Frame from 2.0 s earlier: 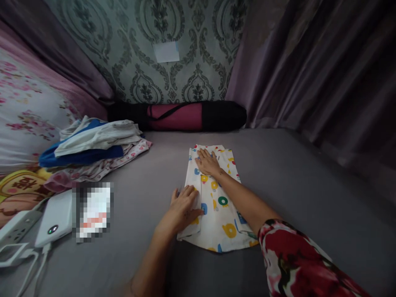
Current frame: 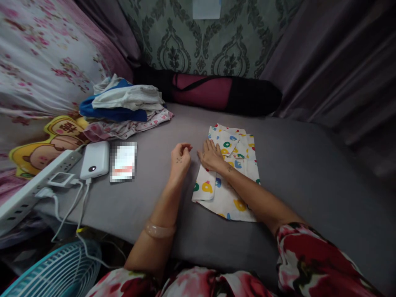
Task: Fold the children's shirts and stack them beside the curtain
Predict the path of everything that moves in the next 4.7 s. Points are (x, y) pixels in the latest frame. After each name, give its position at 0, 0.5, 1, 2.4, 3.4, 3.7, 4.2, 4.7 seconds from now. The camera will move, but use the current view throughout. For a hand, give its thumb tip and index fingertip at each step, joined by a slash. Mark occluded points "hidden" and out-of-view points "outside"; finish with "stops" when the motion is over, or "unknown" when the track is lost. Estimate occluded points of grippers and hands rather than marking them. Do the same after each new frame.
right hand: (199, 149)/(205, 140) (192, 165)/(198, 153) (185, 185)/(190, 168) (224, 146)/(223, 138) (248, 199)/(244, 181) (256, 226)/(248, 203) (260, 218)/(247, 208) (267, 208)/(251, 197)

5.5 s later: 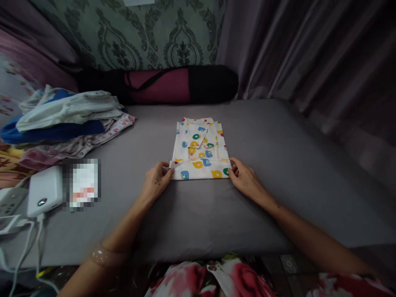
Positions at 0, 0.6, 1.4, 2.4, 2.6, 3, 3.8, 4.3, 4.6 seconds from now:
left hand: (173, 169)/(171, 168) (198, 167)/(197, 154) (183, 164)/(183, 151) (158, 160)/(162, 153) (158, 160)/(162, 153) (179, 168)/(183, 160) (188, 172)/(193, 168) (170, 173)/(184, 165) (168, 180)/(183, 171)
right hand: (230, 170)/(228, 159) (208, 165)/(201, 150) (202, 173)/(192, 159) (172, 179)/(164, 169) (170, 181)/(162, 170) (203, 170)/(196, 155) (218, 174)/(207, 162) (233, 169)/(216, 161) (241, 176)/(221, 167)

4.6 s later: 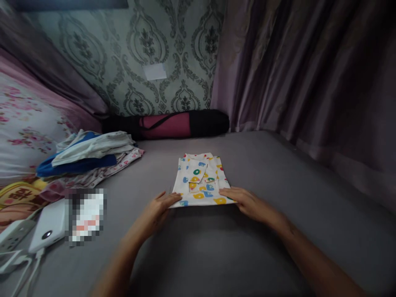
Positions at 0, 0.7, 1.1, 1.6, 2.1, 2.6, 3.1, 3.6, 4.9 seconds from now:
white children's shirt with colorful letters: (201, 181) (203, 194) (202, 189) stops
left hand: (168, 209)/(183, 199) (172, 194)/(175, 189) (182, 180)/(180, 182) (179, 182)/(180, 181) (177, 183)/(176, 180) (179, 193)/(172, 182) (176, 198)/(179, 186) (198, 186)/(199, 174) (191, 184)/(183, 175)
right hand: (238, 203)/(218, 194) (230, 187)/(227, 186) (221, 178)/(223, 180) (223, 177)/(225, 178) (224, 176)/(226, 177) (228, 181)/(229, 178) (229, 186)/(228, 183) (202, 186)/(199, 173) (213, 181)/(215, 171)

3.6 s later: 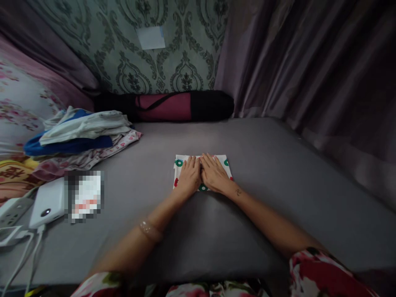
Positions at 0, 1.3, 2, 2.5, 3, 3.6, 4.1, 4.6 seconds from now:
left hand: (199, 171)/(200, 159) (192, 168)/(183, 159) (189, 172)/(187, 164) (165, 164)/(168, 159) (166, 166)/(169, 161) (165, 167)/(170, 161) (193, 177)/(190, 165) (189, 160)/(188, 158)
right hand: (202, 171)/(200, 158) (214, 167)/(216, 157) (204, 171)/(203, 161) (193, 171)/(194, 161) (183, 168)/(186, 158) (170, 171)/(172, 161) (204, 167)/(205, 157) (212, 162)/(211, 156)

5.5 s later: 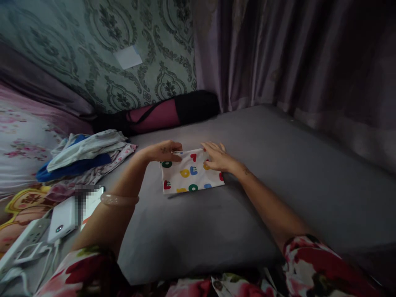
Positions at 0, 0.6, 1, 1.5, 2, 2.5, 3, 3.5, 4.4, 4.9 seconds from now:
white children's shirt with colorful letters: (192, 172) (192, 173) (192, 158) (193, 166) stops
left hand: (181, 161)/(179, 159) (173, 158)/(174, 156) (168, 169)/(179, 164) (174, 166)/(180, 158) (189, 160)/(188, 153) (188, 161)/(184, 154) (181, 161)/(179, 155) (163, 156)/(169, 153) (164, 156)/(170, 155) (174, 161)/(175, 157)
right hand: (206, 162)/(200, 144) (211, 154)/(209, 153) (217, 160)/(203, 163) (203, 158)/(199, 153) (191, 161)/(191, 153) (194, 159)/(197, 150) (201, 156)/(205, 148) (187, 161)/(189, 152) (171, 164)/(173, 156) (217, 151)/(214, 152)

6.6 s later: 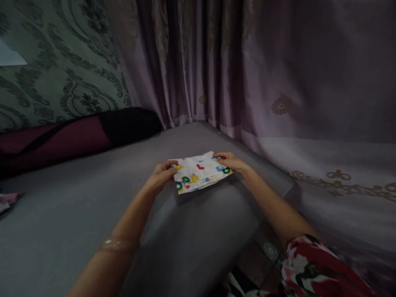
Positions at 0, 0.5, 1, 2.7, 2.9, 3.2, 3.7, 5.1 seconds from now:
white children's shirt with colorful letters: (199, 172) (231, 156) (231, 156) (211, 163) stops
plain white garment: outside outside outside outside outside outside outside (38, 220)
left hand: (178, 170)/(180, 163) (222, 162)/(216, 153) (218, 165)/(218, 154) (80, 210)/(77, 206) outside outside outside (63, 176)/(62, 175)
right hand: (218, 162)/(211, 156) (240, 147)/(235, 143) (244, 147)/(236, 143) (167, 175)/(167, 169) (128, 204)/(125, 196) (121, 209)/(117, 200) (120, 209)/(115, 201) (103, 197)/(113, 189)

